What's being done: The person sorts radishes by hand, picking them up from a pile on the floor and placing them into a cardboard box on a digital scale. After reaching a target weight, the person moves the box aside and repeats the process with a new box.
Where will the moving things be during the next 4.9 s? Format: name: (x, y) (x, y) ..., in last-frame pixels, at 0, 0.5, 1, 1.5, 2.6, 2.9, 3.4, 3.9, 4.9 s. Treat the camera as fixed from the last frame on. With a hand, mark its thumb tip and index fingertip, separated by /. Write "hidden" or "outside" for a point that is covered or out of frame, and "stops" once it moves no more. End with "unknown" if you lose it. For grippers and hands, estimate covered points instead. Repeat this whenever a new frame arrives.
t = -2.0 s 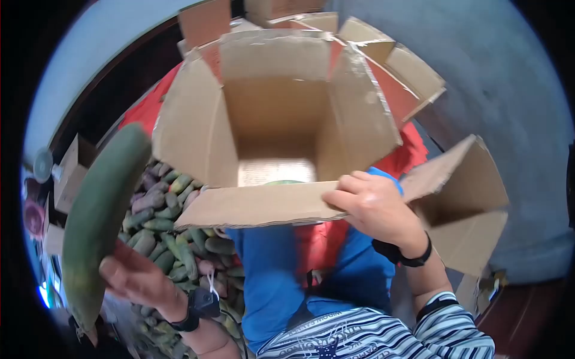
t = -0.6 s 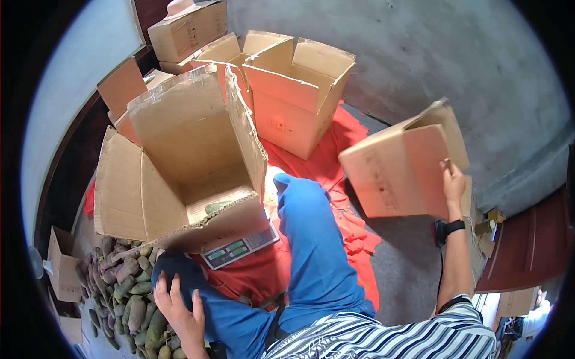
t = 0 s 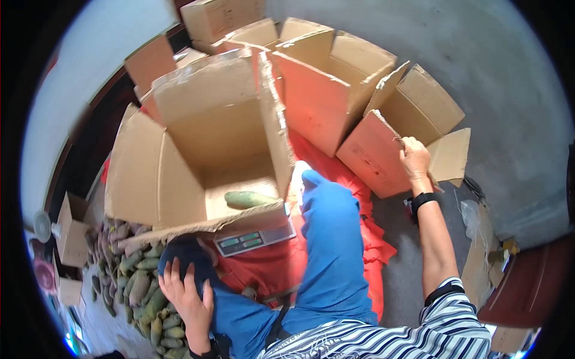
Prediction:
open cardboard box with printed symbols: (402, 135) (383, 151) stops
thick green radish with yellowish tip: hidden (203, 334) (203, 334) (203, 334) (195, 340) (195, 332) (194, 339) (99, 284) hidden
left hand: (205, 284)/(190, 266) (206, 288)/(190, 273) (149, 333)/(127, 322) (195, 352)/(197, 350) (196, 344)/(200, 343) (199, 335)/(203, 332) (196, 344)/(201, 340) (128, 325)/(108, 298) (158, 323)/(150, 321)
right hand: (402, 147)/(403, 143) (339, 164)/(335, 153) (307, 214)/(306, 202) (296, 212)/(298, 202) (295, 207)/(298, 199) (296, 208)/(299, 200) (295, 209)/(297, 201) (311, 205)/(308, 198) (248, 236)/(245, 229)

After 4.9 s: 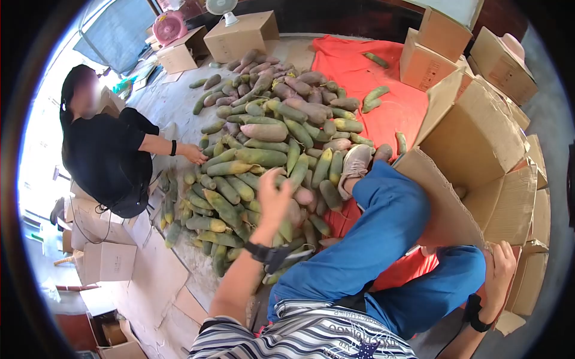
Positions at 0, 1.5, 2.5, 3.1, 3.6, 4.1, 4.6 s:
tapered green radish: hidden (284, 202) (488, 110) hidden hidden hidden hidden
plump green radish: (261, 157) (261, 157) (261, 157) (261, 157) (266, 155) (272, 167) (295, 169)
left hand: (287, 184)/(279, 173) (290, 209)/(281, 208) (486, 184)/(497, 140) (316, 181)/(309, 165) (251, 153)/(248, 139) (271, 184)/(259, 175) (295, 196)/(288, 193)
right hand: (487, 252)/(492, 247) (489, 249)/(492, 245) (477, 269)/(481, 271) (479, 265)/(485, 258) stops

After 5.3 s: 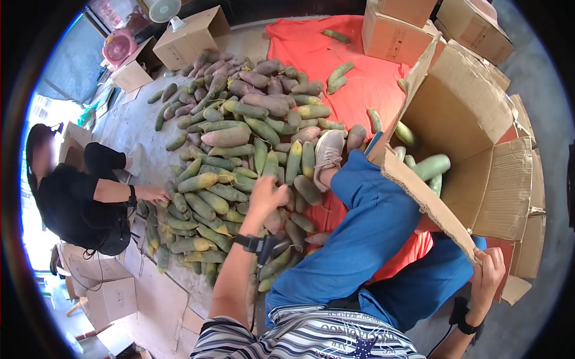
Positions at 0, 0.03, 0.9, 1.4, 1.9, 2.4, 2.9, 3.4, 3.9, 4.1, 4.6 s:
large open cardboard box with torn flaps: (454, 153) (452, 151) (450, 143) (461, 153) (458, 146) (441, 144) (445, 143) (466, 151) (477, 165) (473, 168) (452, 154)
slender green radish: (270, 171) (268, 173) (270, 183) (272, 186) (453, 158) hidden hidden hidden hidden hidden hidden
long green and yellow radish: (198, 182) (198, 182) (198, 182) (198, 182) (198, 182) (198, 183) (197, 186) (241, 206) (444, 123) (468, 184) hidden
left hand: (285, 187)/(275, 178) (279, 194)/(269, 185) (273, 197)/(262, 198) (276, 219)/(273, 213) (367, 170)/(342, 118) (222, 190)/(213, 175) (213, 184)/(212, 182) (236, 210)/(226, 200) (419, 152)/(398, 98) (367, 184)/(351, 149) (255, 234)/(248, 233)

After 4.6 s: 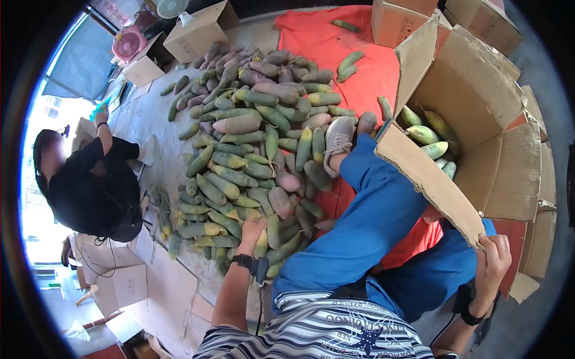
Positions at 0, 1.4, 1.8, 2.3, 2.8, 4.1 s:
pair of green radishes: hidden (220, 174) (266, 193) (473, 93) (493, 200) hidden
left hand: (264, 219)/(258, 218) (223, 178)/(228, 186) (255, 215)/(264, 212) (452, 149)/(454, 96) (378, 180)/(380, 153) (367, 187)/(368, 154)
right hand: (478, 249)/(484, 238) (487, 244)/(489, 238) (480, 246)/(488, 237) (480, 249)/(488, 246) (482, 249)/(491, 251) (487, 256)/(500, 245)

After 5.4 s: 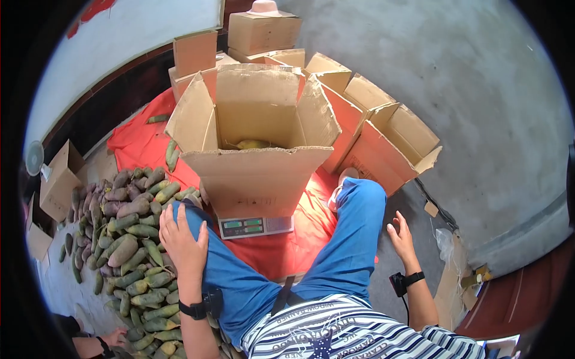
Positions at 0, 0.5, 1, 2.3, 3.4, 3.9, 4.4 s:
large open cardboard box with torn flaps: (254, 144) (254, 144) (254, 144) (254, 144) (260, 128) (349, 172) (434, 285)
left hand: (200, 224)/(179, 205) (204, 223)/(183, 203) (209, 219)/(189, 199) (197, 210)/(176, 189) (184, 124)/(182, 124) (288, 124)/(285, 128) (428, 240)/(420, 237)
right hand: (388, 226)/(397, 212) (382, 234)/(389, 219) (384, 237)/(389, 224) (329, 218)/(324, 211) (319, 105)/(332, 115) (425, 185)/(418, 192) (454, 315)/(453, 320)

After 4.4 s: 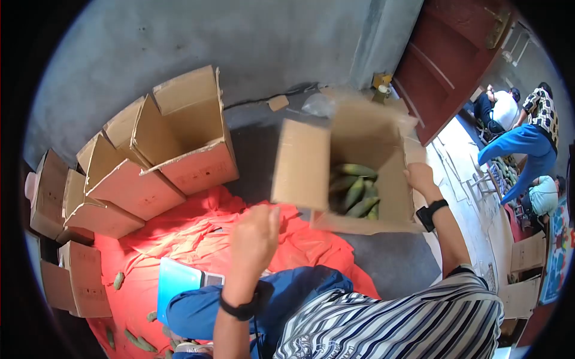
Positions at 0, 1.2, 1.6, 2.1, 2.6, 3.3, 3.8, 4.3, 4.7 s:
large open cardboard box with torn flaps: (352, 171) (340, 202) (340, 202) (340, 202) (340, 202) hidden hidden hidden hidden
open cardboard box with printed symbols: (187, 135) (185, 179) (179, 216) (100, 283) (122, 320) (128, 310) stops
left hand: (271, 214)/(260, 222) outside outside outside outside outside outside outside outside
right hand: (404, 168)/(409, 171) (204, 134)/(211, 130) (184, 162)/(193, 158) (147, 298)/(139, 299) (146, 333)/(139, 334) outside outside outside outside

